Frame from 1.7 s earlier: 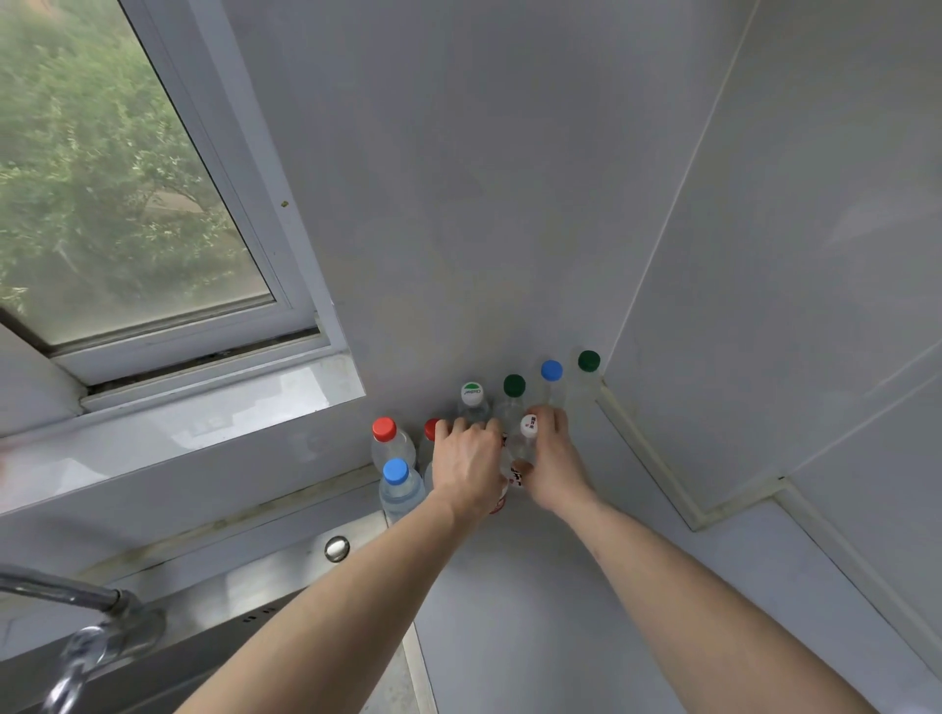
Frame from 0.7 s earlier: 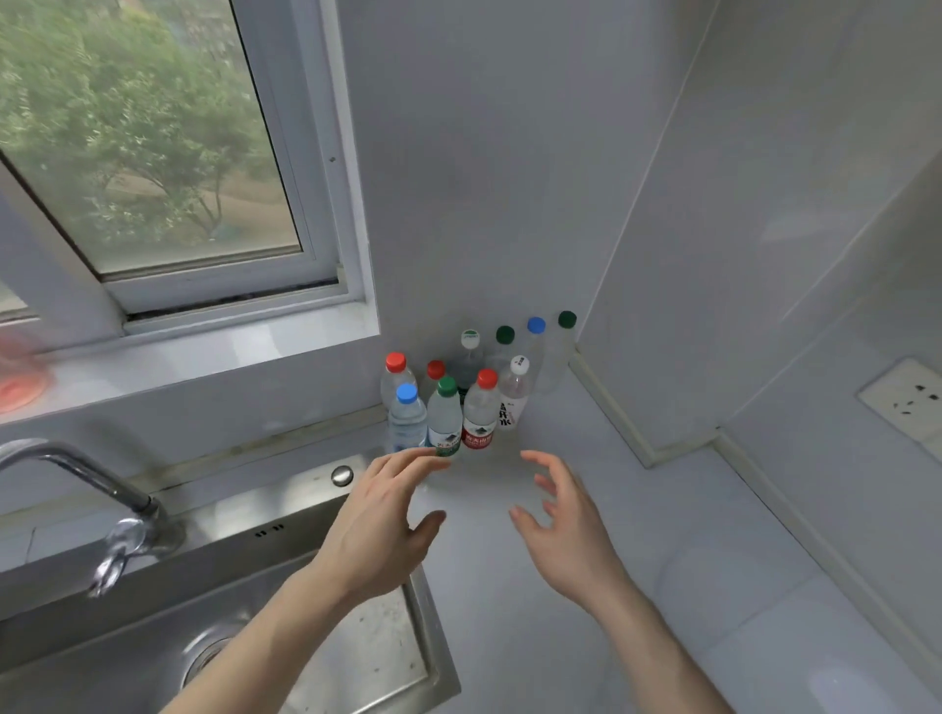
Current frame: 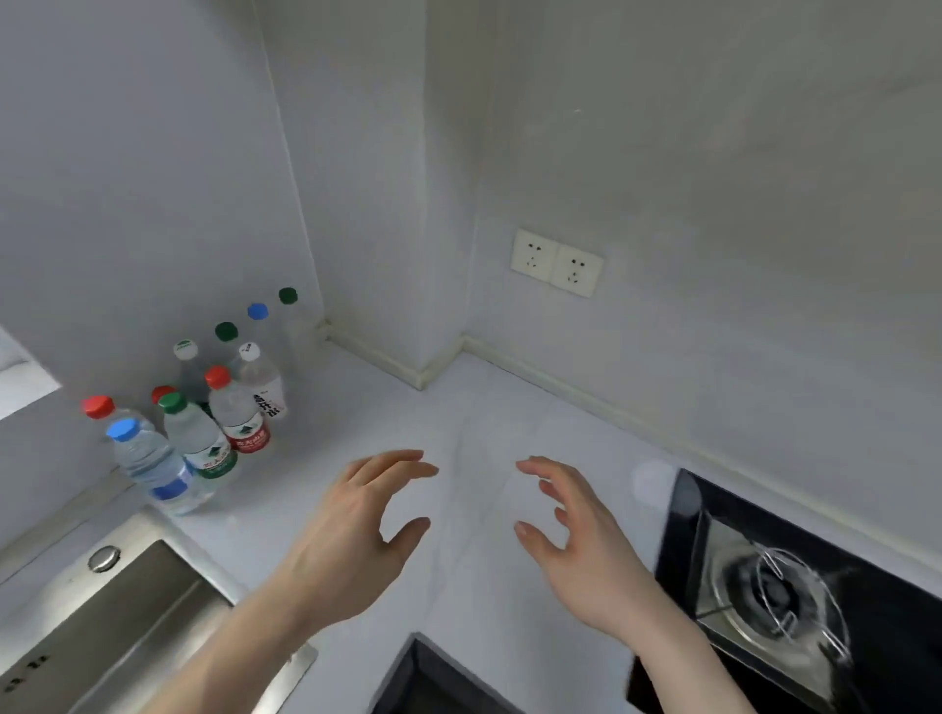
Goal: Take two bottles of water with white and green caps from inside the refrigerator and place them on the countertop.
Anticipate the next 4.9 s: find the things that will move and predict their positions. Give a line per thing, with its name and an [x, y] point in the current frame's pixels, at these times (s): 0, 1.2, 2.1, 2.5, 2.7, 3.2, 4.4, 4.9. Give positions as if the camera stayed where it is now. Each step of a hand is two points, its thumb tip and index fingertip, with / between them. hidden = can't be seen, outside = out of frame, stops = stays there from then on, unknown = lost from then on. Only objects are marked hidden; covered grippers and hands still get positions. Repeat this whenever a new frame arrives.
left hand: [431, 517]/[442, 467] outside unknown

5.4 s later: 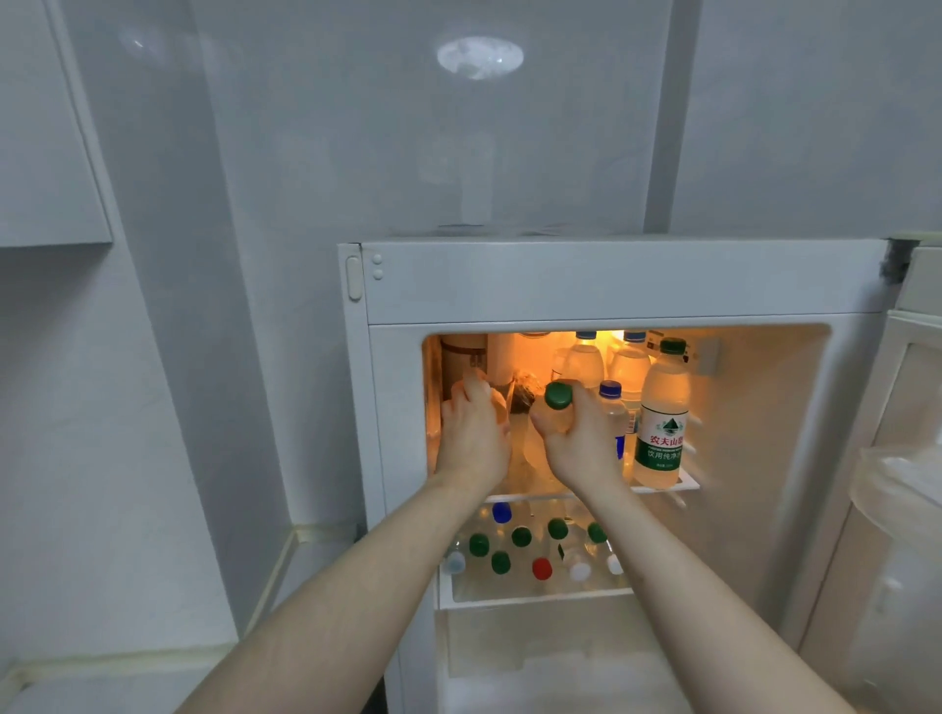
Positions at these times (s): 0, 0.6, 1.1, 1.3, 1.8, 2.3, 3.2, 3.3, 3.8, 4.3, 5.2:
white-capped bottle of pale yellow drink: [493, 420] [446, 558] outside outside outside hidden hidden hidden hidden hidden hidden
green-capped clear bottle without label: [548, 437] [556, 526] outside outside outside hidden hidden hidden hidden hidden hidden
left hand: [502, 426]/[485, 382] [447, 583]/[427, 496] outside outside unknown
right hand: [535, 411]/[554, 387] [540, 483]/[554, 441] outside outside outside unknown

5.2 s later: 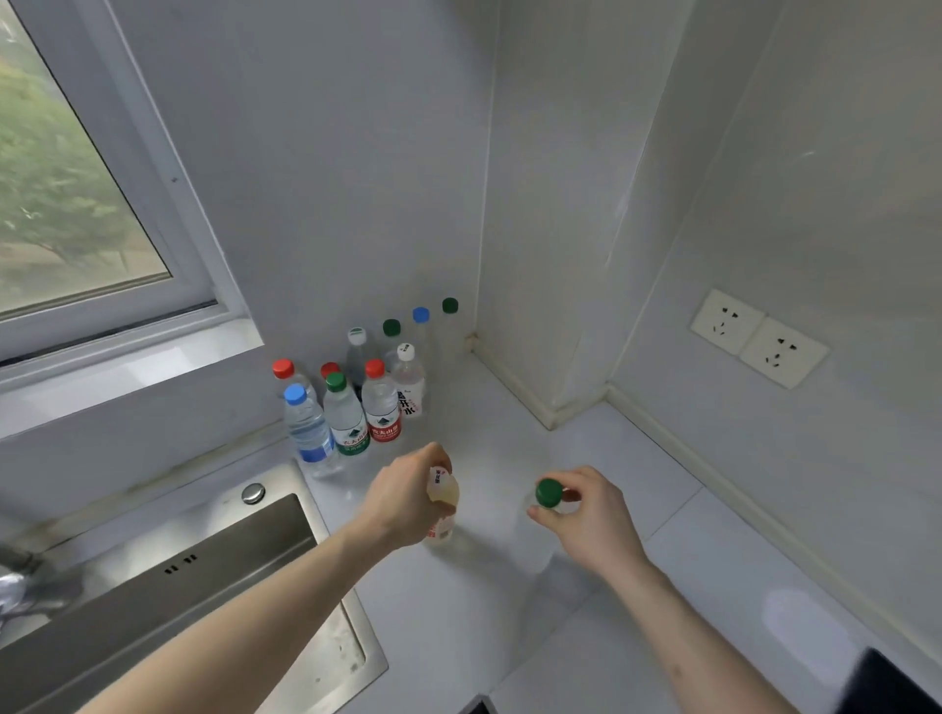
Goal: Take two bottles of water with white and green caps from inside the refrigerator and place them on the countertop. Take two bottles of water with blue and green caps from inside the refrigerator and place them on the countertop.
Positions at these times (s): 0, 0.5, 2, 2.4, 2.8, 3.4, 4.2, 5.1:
white-capped bottle of pale yellow drink: [440, 504] [451, 448] [441, 389] [440, 387] [427, 381] [427, 381] [427, 381] hidden
green-capped clear bottle without label: [542, 523] [516, 467] [467, 351] [462, 351] [458, 353] [458, 353] hidden hidden
left hand: [449, 508]/[445, 471] [452, 430]/[450, 404] [435, 353]/[439, 339] [438, 359]/[439, 328] [419, 386]/[420, 358] [467, 519]/[477, 483] outside unknown
right hand: [528, 509]/[534, 491] [515, 452]/[518, 434] [462, 340]/[464, 328] [464, 342]/[465, 324] [473, 386]/[478, 346] [541, 529]/[530, 477] outside unknown

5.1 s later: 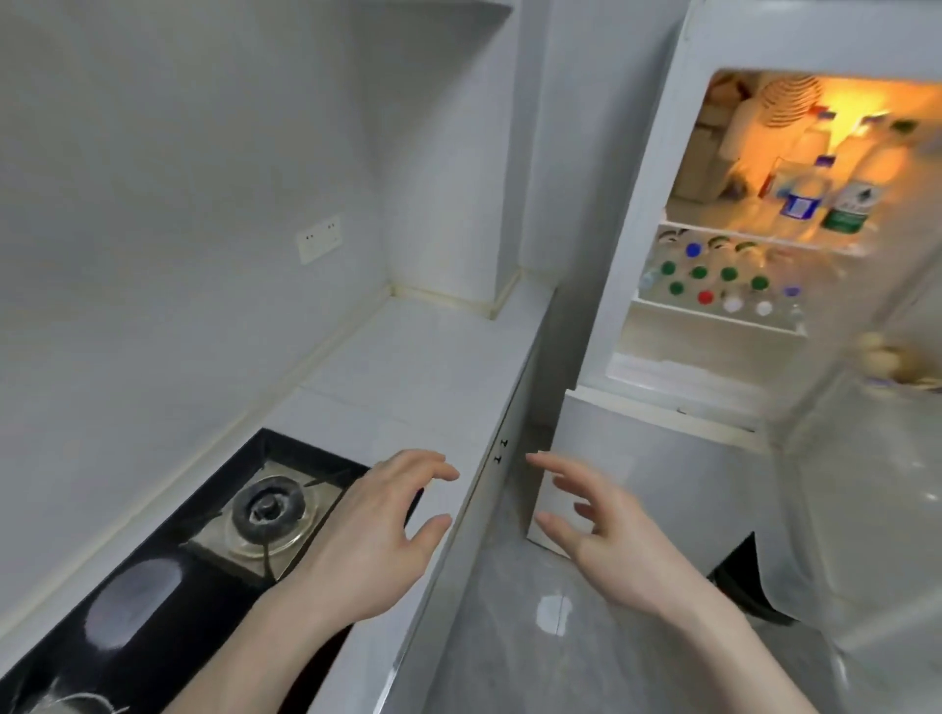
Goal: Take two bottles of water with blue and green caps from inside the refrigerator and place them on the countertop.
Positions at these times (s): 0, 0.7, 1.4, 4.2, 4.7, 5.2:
blue-capped water bottle with blue label: [854, 150] [854, 150] [854, 150] [873, 172] [801, 189] [660, 271]
green-capped water bottle with green label: [868, 183] [868, 183] [868, 183] [893, 181] [841, 212] [725, 290]
left hand: [446, 510]/[460, 473] [607, 371]/[628, 347] [737, 276]/[756, 254] [902, 133]/[913, 128] [816, 161]/[835, 139] [664, 260]/[683, 243]
right hand: [542, 506]/[531, 453] [685, 393]/[691, 348] [800, 290]/[811, 248] [872, 175]/[928, 160] [819, 214]/[861, 189] [709, 290]/[734, 266]

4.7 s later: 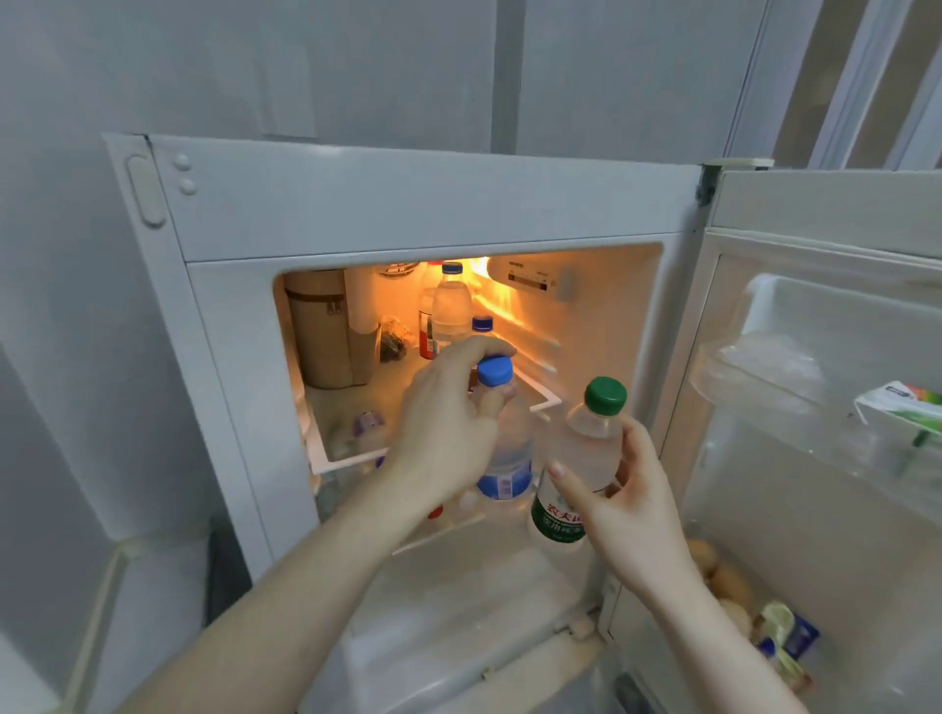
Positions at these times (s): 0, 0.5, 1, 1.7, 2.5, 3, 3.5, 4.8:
blue-capped water bottle with blue label: [502, 437] outside outside hidden hidden hidden hidden hidden
green-capped water bottle with green label: [577, 465] [497, 676] outside outside hidden hidden hidden hidden
left hand: [502, 396]/[508, 359] [354, 697]/[374, 641] outside unknown
right hand: [553, 477]/[582, 425] [475, 710]/[486, 621] outside outside unknown

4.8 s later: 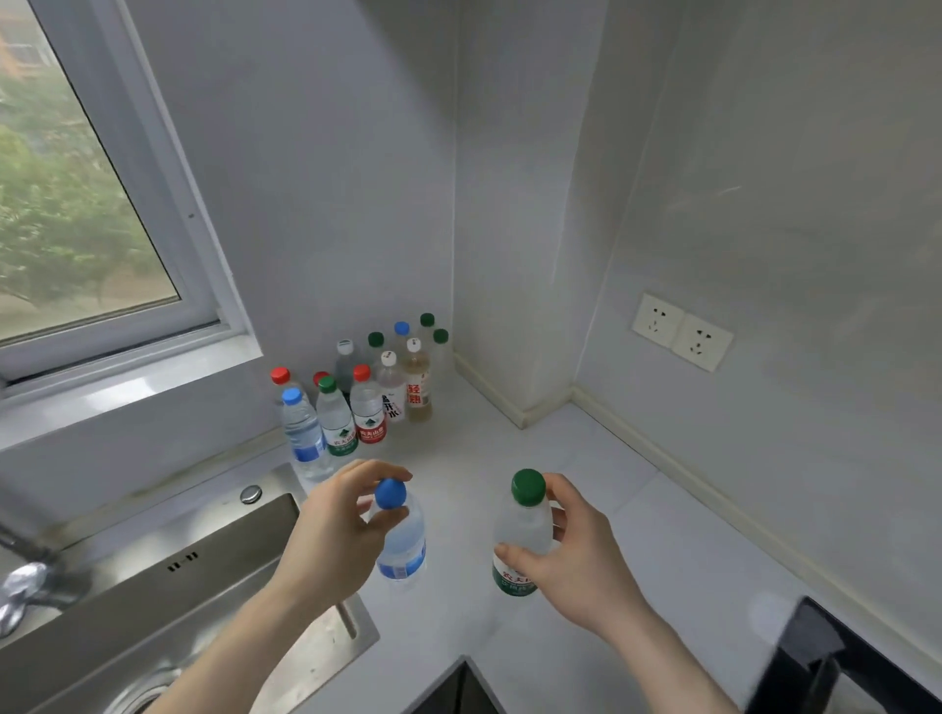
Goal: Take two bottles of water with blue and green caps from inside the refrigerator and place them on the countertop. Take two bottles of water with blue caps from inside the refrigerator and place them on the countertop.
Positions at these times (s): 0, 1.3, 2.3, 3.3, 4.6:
blue-capped water bottle with blue label: [397, 531] [315, 448] [311, 436] [285, 427] hidden
green-capped water bottle with green label: [521, 534] [403, 450] [340, 420] [318, 413] hidden
left hand: [398, 505]/[407, 476] [311, 433]/[315, 417] [307, 430]/[313, 411] [331, 508]/[348, 482] unknown
right hand: [495, 545]/[513, 496] [395, 469]/[411, 436] [333, 434]/[343, 406] [403, 507]/[402, 463] unknown

